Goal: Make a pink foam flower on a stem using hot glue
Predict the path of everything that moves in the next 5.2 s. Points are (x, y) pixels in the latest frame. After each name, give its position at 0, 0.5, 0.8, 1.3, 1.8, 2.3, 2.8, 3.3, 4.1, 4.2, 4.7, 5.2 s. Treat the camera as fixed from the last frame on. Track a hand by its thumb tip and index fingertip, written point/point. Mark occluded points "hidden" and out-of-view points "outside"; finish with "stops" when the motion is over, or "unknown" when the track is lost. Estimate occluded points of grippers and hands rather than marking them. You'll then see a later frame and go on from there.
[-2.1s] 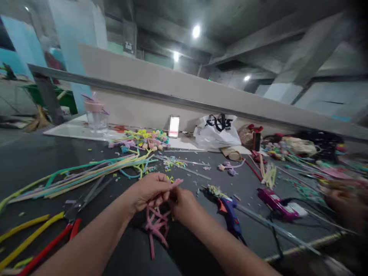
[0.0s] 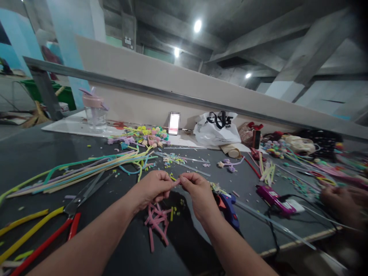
long pink fuzzy stem: (175, 183) (175, 183) (175, 185) (175, 187) (176, 189) (175, 187) (176, 186) (175, 188) (162, 180) (157, 174) (148, 156) (150, 165)
short pink fuzzy piece: (178, 181) (180, 180) (178, 182) (178, 186) (178, 188) (179, 184) (180, 183) (178, 186) (174, 161) (164, 152) hidden hidden
left hand: (180, 181)/(171, 188) (178, 182)/(171, 187) (180, 183)/(171, 188) (180, 186)/(171, 190) (181, 187)/(172, 191) (181, 184)/(171, 188) (178, 184)/(173, 189) (178, 186)/(172, 192) (173, 168)/(170, 173) (166, 161)/(165, 164) (155, 146)/(156, 148) (166, 140)/(157, 150)
right hand: (180, 178)/(181, 179) (185, 174)/(183, 173) (180, 177)/(180, 176) (178, 179)/(180, 184) (180, 181)/(181, 185) (182, 184)/(182, 180) (181, 185)/(180, 177) (180, 184)/(178, 183) (191, 171)/(191, 178) (186, 174)/(184, 177) (152, 166)/(148, 172) (171, 182)/(165, 178)

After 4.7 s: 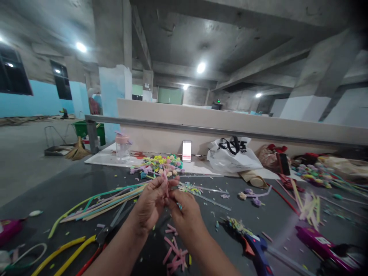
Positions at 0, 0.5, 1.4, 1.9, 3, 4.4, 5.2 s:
long pink fuzzy stem: (164, 190) (166, 199) (182, 206) (179, 200) (181, 207) (177, 211) (176, 212)
left hand: (170, 182)/(171, 183) (179, 178)/(172, 186) (181, 208)/(180, 214) (181, 201)/(177, 206) (178, 212)/(176, 214) (181, 204)/(177, 221) (184, 210)/(175, 223)
right hand: (168, 199)/(165, 205) (185, 217)/(180, 212) (186, 198)/(183, 204) (189, 196)/(180, 194) (185, 205)/(186, 200) (181, 209)/(181, 208) (180, 209)/(177, 203)

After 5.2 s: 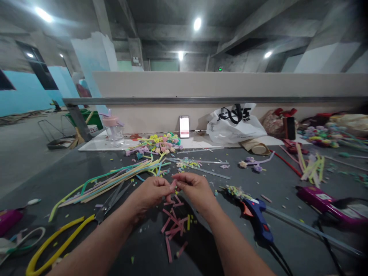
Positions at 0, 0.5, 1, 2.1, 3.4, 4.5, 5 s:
long pink fuzzy stem: (171, 186) (172, 183) (174, 183) (173, 185) (166, 194) (170, 192) (173, 193)
left hand: (179, 184)/(170, 197) (174, 182)/(176, 191) (177, 181)/(175, 197) (178, 178)/(171, 200) (174, 181)/(177, 197) (177, 186)/(171, 201) (174, 196)/(169, 208)
right hand: (175, 183)/(172, 178) (177, 179)/(171, 173) (177, 179)/(176, 177) (177, 180)/(175, 177) (176, 184)/(175, 184) (175, 186)/(175, 187) (178, 186)/(179, 188)

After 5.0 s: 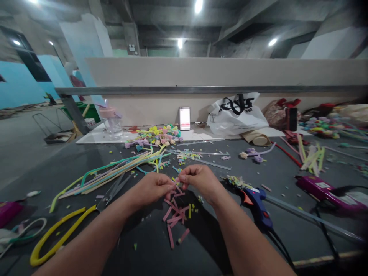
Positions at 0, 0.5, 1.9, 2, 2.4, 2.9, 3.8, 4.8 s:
long pink fuzzy stem: (174, 183) (165, 182) (163, 187) (163, 188) (163, 189) (164, 188) (171, 177) (166, 187)
left hand: (175, 186)/(170, 198) (160, 186)/(155, 193) (174, 178)/(175, 188) (174, 179)/(174, 189) (174, 180)/(169, 188) (175, 180)/(169, 189) (174, 180)/(173, 183) (176, 179)/(173, 193)
right hand: (179, 177)/(180, 178) (181, 175)/(181, 177) (176, 176)/(176, 175) (177, 175)/(177, 175) (177, 176)/(176, 176) (180, 179)/(175, 175) (176, 172)/(176, 171) (174, 177)/(175, 179)

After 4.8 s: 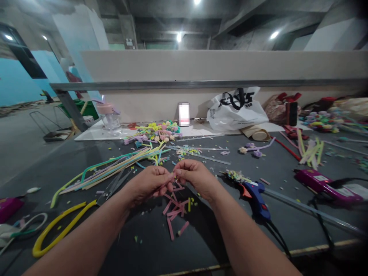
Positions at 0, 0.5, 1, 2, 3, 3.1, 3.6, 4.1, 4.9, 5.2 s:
long pink fuzzy stem: (167, 182) (163, 178) (165, 181) (158, 174) (164, 173) (164, 173) (166, 174) stops
blue hot glue gun: (254, 193) (254, 193) (254, 193) (254, 193) (233, 183) (224, 187) (215, 192) (209, 188) (208, 185) (217, 185)
left hand: (176, 173)/(173, 188) (173, 169)/(173, 181) (175, 173)/(173, 183) (167, 168)/(165, 173) (169, 169)/(168, 174) (170, 169)/(169, 176) (173, 172)/(170, 178) stops
right hand: (174, 171)/(175, 173) (178, 162)/(176, 164) (175, 168)/(176, 170) (202, 184)/(197, 186) (227, 195)/(221, 184) (219, 194)/(213, 185) (210, 203)/(203, 194) (204, 200)/(201, 195) (207, 196)/(205, 199) (218, 191)/(211, 192)

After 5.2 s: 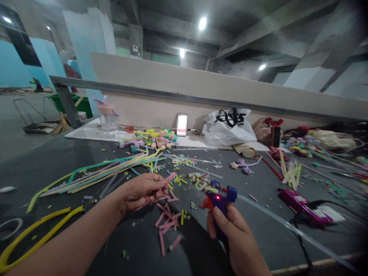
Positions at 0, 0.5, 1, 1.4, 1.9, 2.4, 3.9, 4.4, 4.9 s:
long pink fuzzy stem: (164, 184) (160, 181) (161, 183) (161, 182) (162, 183) (164, 187) (166, 192) stops
left hand: (170, 183)/(167, 190) (167, 182)/(163, 186) (167, 181)/(163, 187) (167, 181)/(164, 186) (167, 183)/(166, 187) (169, 186)/(165, 193) (172, 194)/(165, 201) (169, 199)/(164, 205) (166, 196)/(165, 203)
right hand: (214, 205)/(206, 205) (224, 197)/(217, 200) (219, 195)/(217, 204) (179, 198)/(175, 196) (181, 191)/(177, 191) (183, 186)/(180, 189) (179, 190)/(176, 192) (177, 190)/(176, 193) (180, 186)/(178, 178)

